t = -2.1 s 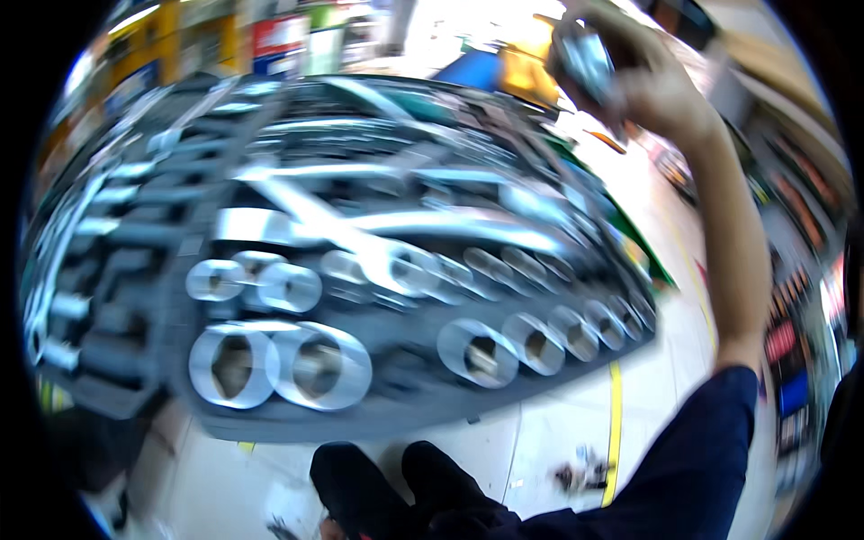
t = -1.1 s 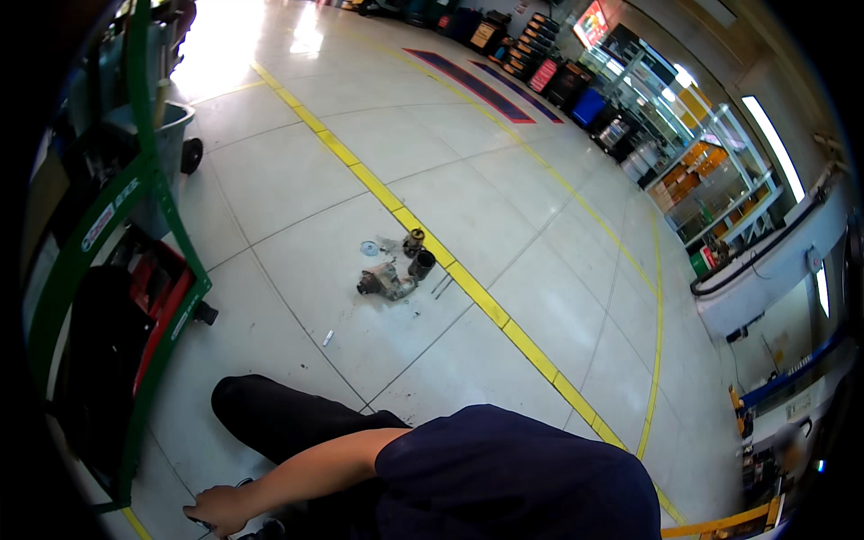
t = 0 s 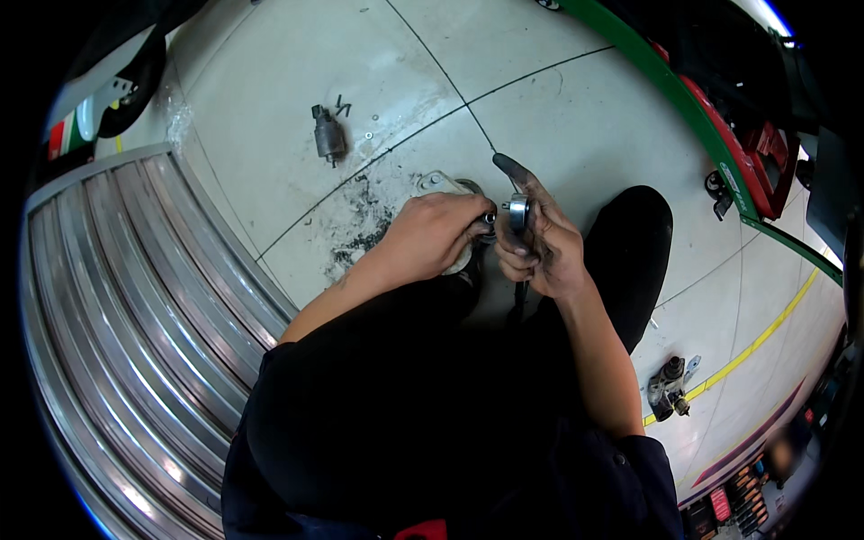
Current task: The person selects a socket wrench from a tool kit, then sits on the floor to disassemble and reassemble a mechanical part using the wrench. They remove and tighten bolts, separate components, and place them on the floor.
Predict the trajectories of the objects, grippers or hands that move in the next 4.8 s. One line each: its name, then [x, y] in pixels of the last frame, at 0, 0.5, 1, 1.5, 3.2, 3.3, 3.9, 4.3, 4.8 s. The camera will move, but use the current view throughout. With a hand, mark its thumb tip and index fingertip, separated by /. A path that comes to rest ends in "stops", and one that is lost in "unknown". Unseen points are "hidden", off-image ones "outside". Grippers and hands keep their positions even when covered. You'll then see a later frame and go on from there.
chrome ratchet wrench: [520, 236] [519, 229] [548, 206] [534, 230] [586, 276] [587, 257] [582, 228] [593, 229] [595, 255]
grey metal starter motor body: [448, 216] [452, 212] [469, 225] [467, 225] [504, 219] [504, 217] [506, 213] stops
small chrome socket: [487, 217] [501, 217] [528, 192] [516, 224] hidden hidden hidden hidden hidden
left hand: [484, 230]/[492, 208] [483, 219]/[494, 211] [506, 185]/[505, 184] [494, 146]/[515, 203] [559, 251]/[563, 240] [560, 252]/[563, 241] [565, 241]/[564, 232] [563, 236]/[573, 235] [567, 231]/[568, 230]
right hand: [554, 195]/[505, 163] [526, 212]/[498, 160] [542, 204]/[533, 165] [516, 246]/[520, 211] [581, 270]/[586, 242] [579, 272]/[585, 242] [598, 239]/[572, 168] [600, 246]/[587, 174] [581, 253]/[585, 188]

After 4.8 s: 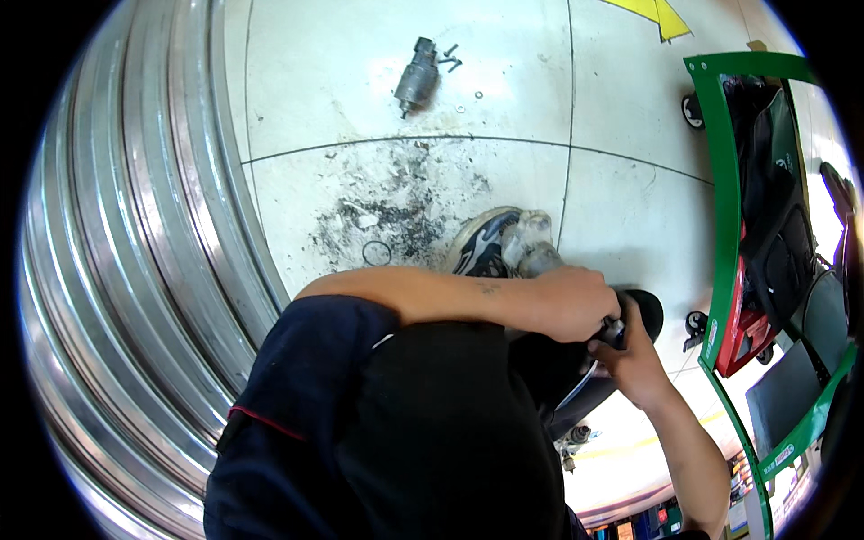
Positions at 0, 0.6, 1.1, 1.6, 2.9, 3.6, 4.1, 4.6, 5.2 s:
chrome ratchet wrench: [601, 354] [613, 338] [615, 354] [647, 308] [619, 337] [613, 338] [640, 312] [617, 339] [621, 328]
left hand: [594, 324]/[592, 321] [588, 330]/[590, 326] [592, 322]/[594, 318] [598, 318]/[597, 309] [601, 311]/[593, 295] [603, 302]/[593, 294] [597, 322]/[588, 310] [599, 308]/[591, 300] [601, 306]/[588, 300]
right hand: [593, 348]/[623, 293] [601, 351]/[631, 289] [618, 315]/[614, 284] [606, 303]/[624, 256] [633, 280]/[606, 294] [622, 296]/[611, 275] [623, 303]/[616, 271] [618, 298]/[606, 280] [619, 301]/[614, 277]

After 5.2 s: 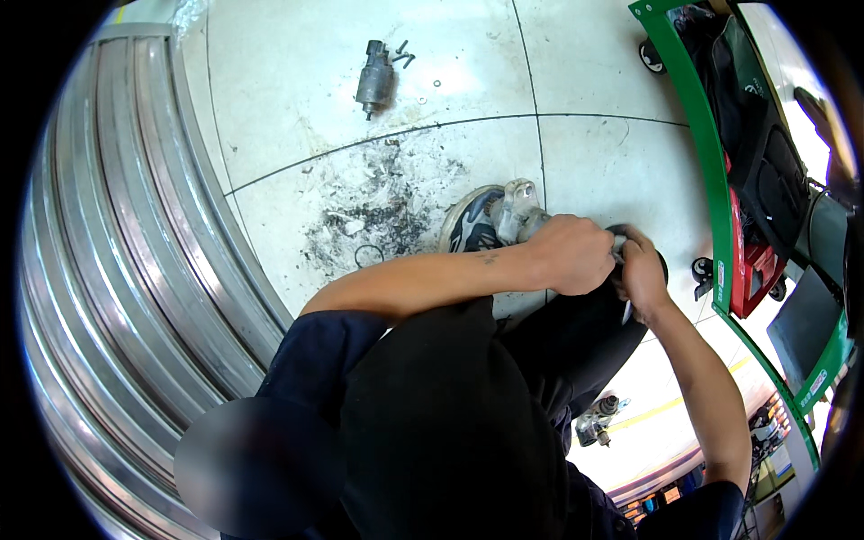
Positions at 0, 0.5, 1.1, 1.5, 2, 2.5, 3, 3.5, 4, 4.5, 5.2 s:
chrome ratchet wrench: [625, 279] [619, 252] [635, 242] [611, 237] [637, 240] [624, 220] [660, 248] [604, 293] [601, 293] [616, 286] [615, 287]
small chrome socket: hidden hidden hidden hidden hidden hidden [645, 224] [586, 277] [591, 284] [601, 276] [596, 287]
left hand: [599, 259]/[584, 257] [597, 255]/[585, 252] [593, 255]/[582, 253] [597, 239]/[587, 236] [586, 253]/[579, 251] [587, 221]/[594, 212] [583, 259]/[604, 227] [564, 285]/[599, 231] [572, 282]/[603, 236] [579, 275]/[606, 233] [576, 288]/[606, 249]
right hand: [617, 252]/[607, 230] [622, 238]/[610, 207] [616, 244]/[606, 207] [624, 213]/[619, 188] [613, 237]/[607, 223] [602, 213]/[615, 208] [646, 244]/[651, 226] [594, 300]/[599, 270] [596, 298]/[607, 285] [591, 288]/[612, 260] [597, 293]/[610, 272]

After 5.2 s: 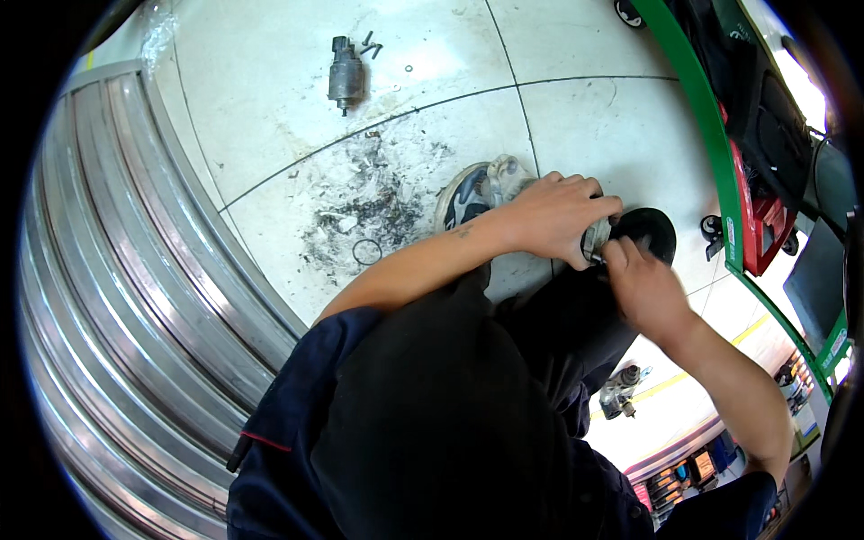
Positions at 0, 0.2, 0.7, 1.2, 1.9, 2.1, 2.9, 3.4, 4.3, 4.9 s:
chrome ratchet wrench: [618, 256] [604, 304] [625, 229] [610, 258] [605, 311] [609, 268] [593, 320] [615, 294] [636, 240] [633, 252]
grey metal starter motor body: [553, 212] [550, 211] [549, 184] [552, 208] [549, 215] [554, 212] [544, 211] [553, 195] [552, 210] [549, 191]
small chrome socket: [598, 258] [597, 261] [605, 219] [597, 253] [592, 263] [596, 258] hidden hidden [609, 260] [613, 225]
left hand: [578, 261]/[605, 217] [577, 262]/[606, 216] [583, 225]/[599, 173] [575, 251]/[600, 208] [571, 265]/[601, 222] [578, 262]/[603, 219] [574, 267]/[600, 219] [583, 243]/[604, 197] [584, 251]/[610, 208] [589, 234]/[603, 180]
right hand: [600, 264]/[612, 241] [590, 277]/[594, 269] [605, 230]/[616, 212] [607, 270]/[607, 248] [585, 277]/[597, 260] [595, 275]/[604, 250] [584, 262]/[592, 272] [595, 233]/[593, 253] [624, 271]/[624, 257] [619, 249]/[616, 236]

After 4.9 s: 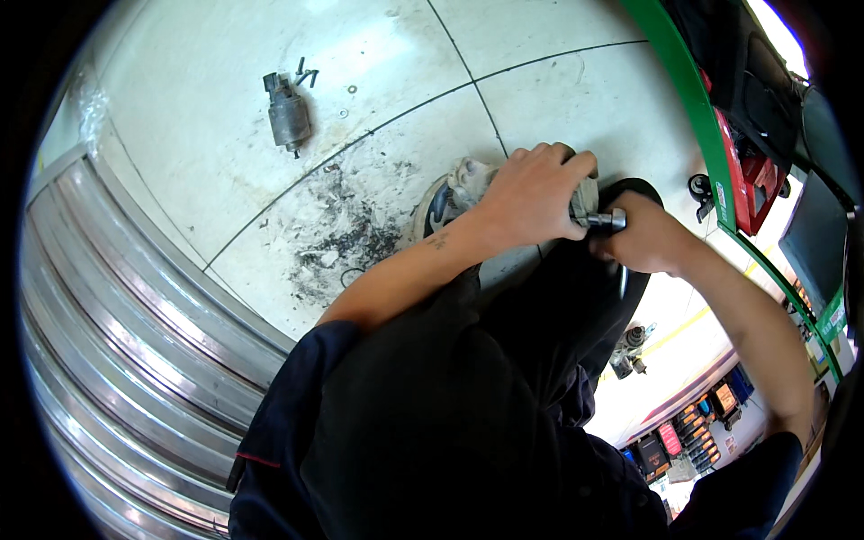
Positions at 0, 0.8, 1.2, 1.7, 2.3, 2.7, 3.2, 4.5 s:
chrome ratchet wrench: [622, 247] [616, 263] [613, 241] [609, 212] [614, 209] [601, 223] [578, 194] [604, 190]
grey metal starter motor body: [527, 193] [530, 204] [527, 204] [519, 188] [522, 194] [528, 184] [505, 174] [514, 171]
small chrome socket: [598, 220] [595, 238] [593, 237] [586, 212] [585, 225] [592, 220] [554, 201] [579, 195]
left hand: [575, 232]/[583, 174] [573, 247]/[590, 194] [573, 244]/[586, 190] [571, 221]/[574, 162] [564, 237]/[583, 187] [554, 232]/[582, 179] [545, 209]/[571, 159] [554, 204]/[566, 154]
right hand: [608, 246]/[603, 230] [600, 267]/[600, 258] [614, 253]/[607, 236] [617, 219]/[611, 194] [585, 241]/[591, 217] [570, 222]/[588, 213] [548, 213]/[559, 180] [574, 181]/[584, 177]

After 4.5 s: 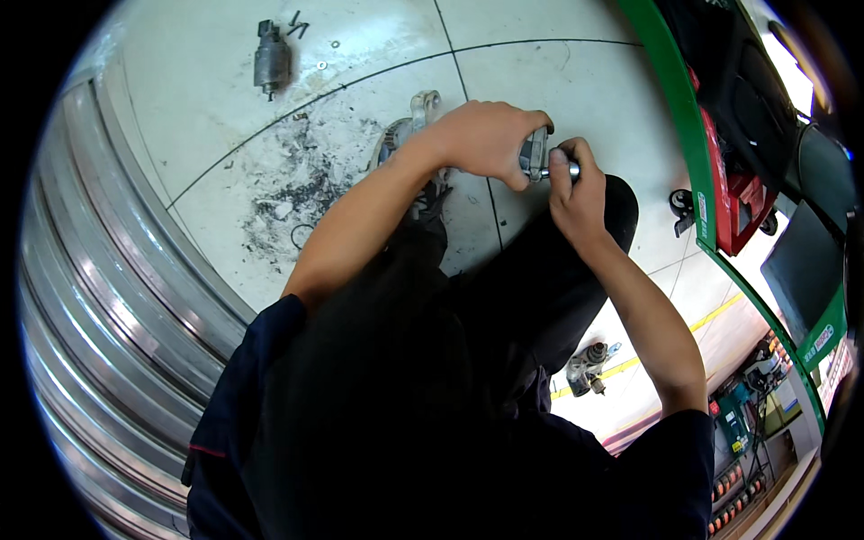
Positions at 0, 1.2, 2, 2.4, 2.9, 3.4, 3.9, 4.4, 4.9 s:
chrome ratchet wrench: [571, 170] [537, 143] [560, 160] [564, 151] [562, 166] [547, 146] [528, 143] [528, 154] [525, 169]
grey metal starter motor body: [479, 140] [471, 120] [468, 150] [478, 130] [475, 142] [461, 130] [434, 129] [432, 133] [441, 127]
small chrome socket: [544, 171] [515, 143] hidden hidden hidden hidden hidden hidden hidden
left hand: [516, 178]/[536, 132] [507, 158]/[520, 111] [497, 198]/[529, 161] [517, 174]/[537, 129] [509, 186]/[530, 140] [497, 177]/[530, 123] [473, 173]/[509, 112] [478, 176]/[506, 113] [486, 175]/[512, 117]
right hand: [540, 155]/[551, 155] [522, 127]/[520, 132] [529, 197]/[525, 186] [538, 136]/[545, 145] [526, 172]/[537, 166] [502, 164]/[517, 151] [498, 173]/[506, 154] [488, 170]/[502, 162] [498, 157]/[512, 157]

